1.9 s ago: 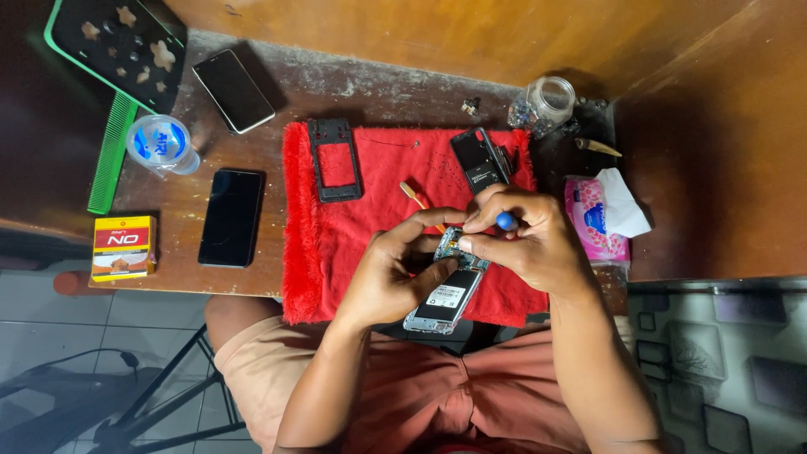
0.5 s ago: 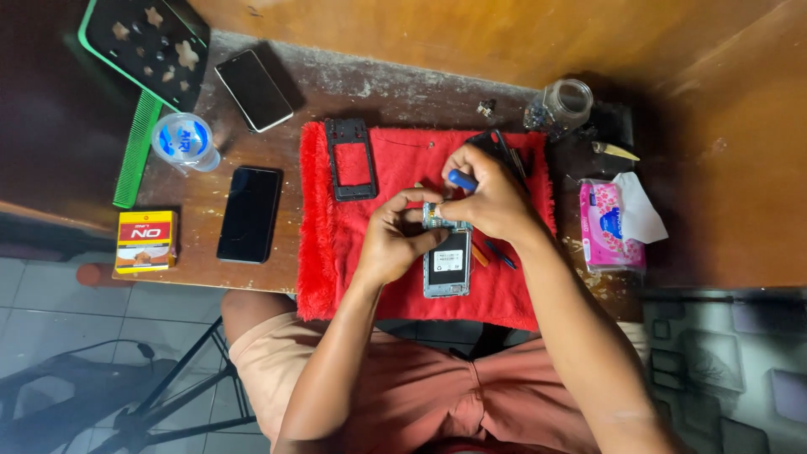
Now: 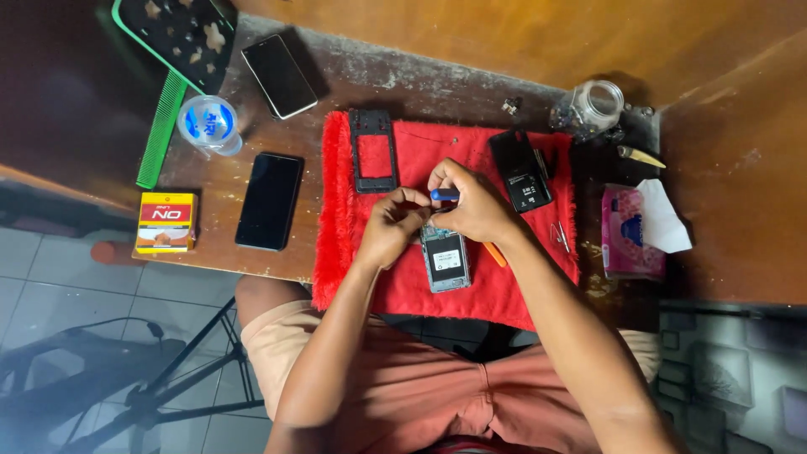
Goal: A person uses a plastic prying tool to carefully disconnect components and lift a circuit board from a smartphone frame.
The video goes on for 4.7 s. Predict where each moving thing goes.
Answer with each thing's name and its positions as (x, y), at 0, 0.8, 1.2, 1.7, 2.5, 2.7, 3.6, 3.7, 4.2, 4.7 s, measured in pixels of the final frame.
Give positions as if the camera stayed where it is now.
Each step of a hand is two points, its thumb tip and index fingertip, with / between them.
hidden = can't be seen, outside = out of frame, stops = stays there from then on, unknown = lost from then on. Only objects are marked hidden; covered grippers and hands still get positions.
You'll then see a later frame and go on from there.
blue-handled screwdriver: (444, 195) (466, 228) (452, 214) (451, 210) (516, 219) (510, 219) (501, 221) stops
blue plastic prying tool: (514, 252) (514, 252) (514, 252) (514, 252) (514, 252) (514, 252) (437, 218) stops
left hand: (430, 211)/(430, 200) (423, 212)/(425, 201) (423, 211)/(426, 199) (418, 223)/(424, 208) stops
right hand: (434, 220)/(431, 191) (444, 217)/(449, 211) (429, 219)/(444, 197) (425, 223)/(441, 193) (515, 226)/(516, 211) (518, 229)/(518, 215) (438, 221)/(438, 216) (438, 221)/(437, 216) (431, 222)/(429, 219) (436, 223)/(431, 221)

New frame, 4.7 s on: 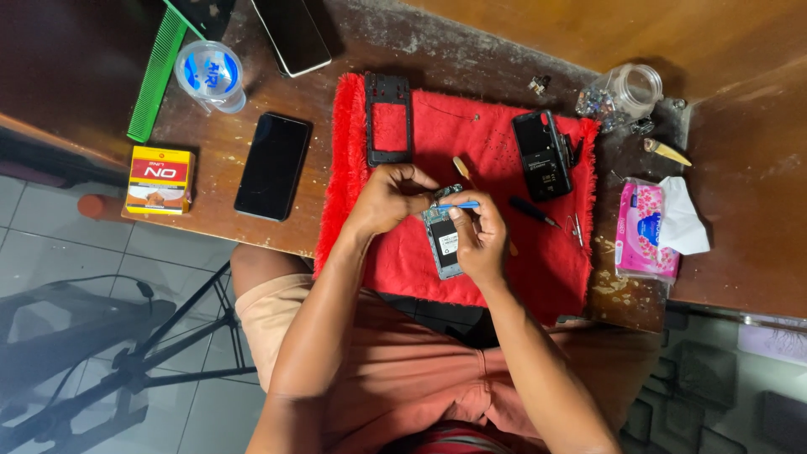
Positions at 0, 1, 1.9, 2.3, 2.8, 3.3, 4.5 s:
opened smartphone frame with circuit board: (445, 235) (450, 232) (462, 221) (462, 222) (471, 222) (483, 225) (485, 178)
blue plastic prying tool: (459, 206) (530, 224) (517, 248) (517, 244) (534, 236) (554, 224) (521, 236)
left hand: (432, 201)/(438, 185) (435, 203)/(439, 183) (435, 195)/(438, 173) (440, 202)/(440, 182) (441, 205)/(446, 188) (448, 215)/(460, 183) (456, 204)/(458, 162)
right hand: (455, 205)/(451, 203) (544, 215)/(528, 216) (482, 232)/(488, 231) (484, 229)/(491, 230) (494, 222)/(499, 220) (503, 215)/(511, 205) (480, 225)/(491, 207)

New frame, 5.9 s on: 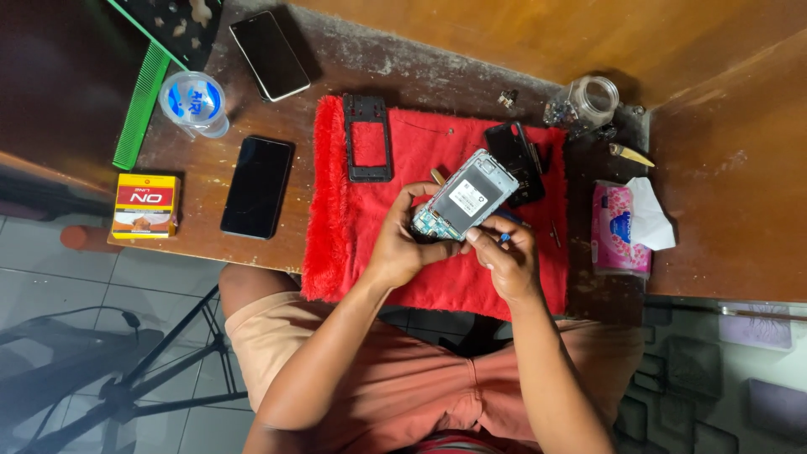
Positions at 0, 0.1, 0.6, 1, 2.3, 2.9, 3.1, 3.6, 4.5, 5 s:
blue plastic prying tool: (504, 237) (505, 239) (512, 246) (530, 254) (477, 230) (477, 228) (478, 227) (486, 230) (477, 227) (477, 229)
left hand: (466, 254)/(444, 188) (467, 257)/(448, 192) (458, 261)/(448, 201) (464, 247)/(444, 190) (448, 239)/(445, 197) stops
right hand: (466, 234)/(467, 229) (466, 234)/(468, 233) (467, 236)/(471, 239) (502, 232)/(508, 226) (477, 232)/(477, 225) (480, 227)/(483, 220) (480, 227)/(484, 220) (485, 230)/(488, 222) (480, 227)/(482, 221) (480, 231)/(477, 225)

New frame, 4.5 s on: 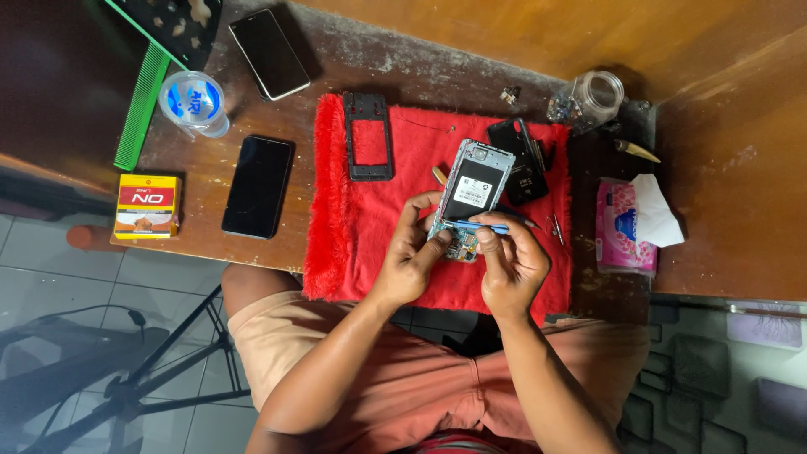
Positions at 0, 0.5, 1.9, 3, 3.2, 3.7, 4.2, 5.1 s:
blue plastic prying tool: (477, 227) (477, 229) (488, 240) (499, 236) (497, 240) (491, 244) (496, 248) (490, 252)
right hand: (480, 227)/(481, 221) (479, 231)/(476, 225) (464, 234)/(456, 228) (463, 228)/(461, 222) (465, 227)/(462, 222) (459, 228)/(458, 223) (464, 233)/(453, 226) (459, 230)/(448, 221)

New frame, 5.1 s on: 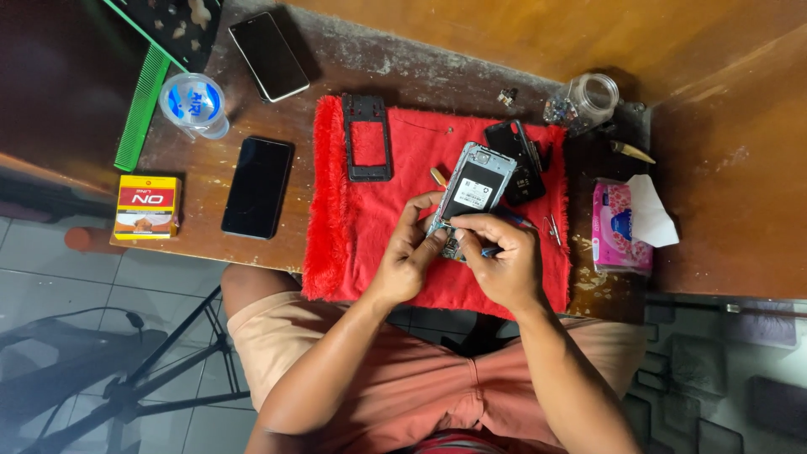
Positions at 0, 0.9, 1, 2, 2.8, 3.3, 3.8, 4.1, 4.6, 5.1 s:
opened smartphone frame with circuit board: (470, 199) (475, 224) (475, 226) (472, 235) (472, 231) (486, 208) stops
blue plastic prying tool: (487, 251) (485, 255) (486, 257) (487, 261) (492, 254) (493, 253) (532, 224) (526, 232) (486, 234) (486, 232)
left hand: (445, 232)/(447, 195) (448, 240)/(465, 216) (448, 245)/(467, 223) (444, 261)/(471, 226) (452, 255)/(471, 219) (459, 248)/(466, 204) (453, 241)/(458, 195) stops
right hand: (456, 230)/(445, 221) (468, 234)/(447, 233) (470, 236)/(449, 238) (467, 242)/(456, 248) (469, 247)/(466, 243) (465, 239)/(464, 231) (503, 227)/(502, 216) (532, 232)/(516, 214) (489, 233)/(485, 228) (489, 229)/(484, 226)

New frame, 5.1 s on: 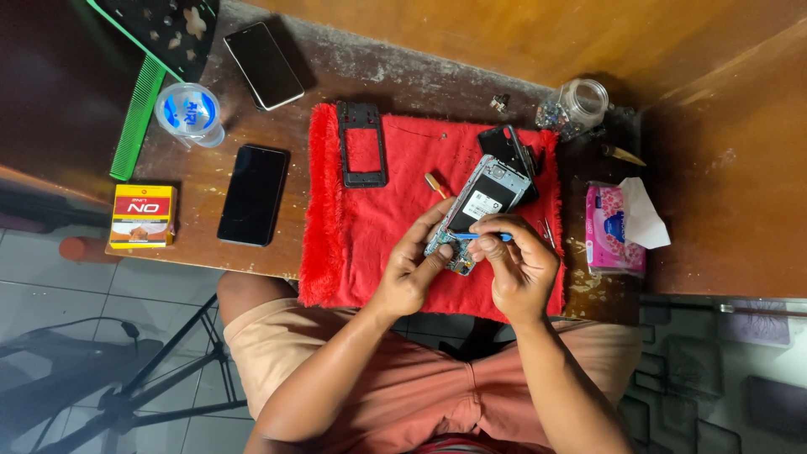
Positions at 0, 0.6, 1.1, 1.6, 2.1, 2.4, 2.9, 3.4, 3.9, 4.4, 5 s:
opened smartphone frame with circuit board: (478, 213) (477, 214) (474, 213) (475, 214) (473, 219) (467, 218) (458, 217) (462, 213) (465, 214) (472, 218) (475, 217)
blue plastic prying tool: (480, 236) (479, 236) (473, 244) (476, 240) (472, 243) (501, 243) (517, 253) (522, 234) (476, 271) (469, 280) (477, 278)
left hand: (451, 249)/(450, 199) (453, 249)/(451, 198) (451, 247)/(447, 200) (449, 248)/(447, 203) (448, 247)/(444, 209) (443, 246)/(439, 210) (431, 244)/(429, 206) (432, 247)/(430, 202) (435, 248)/(434, 205) (442, 249)/(443, 208) (446, 247)/(448, 206)
right hand: (483, 233)/(479, 230) (485, 233)/(479, 232) (473, 240)/(471, 240) (481, 235)/(476, 233) (473, 237)/(471, 235) (514, 235)/(500, 234) (539, 243)/(510, 250) (505, 233)/(497, 235) (457, 241)/(448, 234) (462, 248)/(446, 244) (459, 249)/(455, 238)

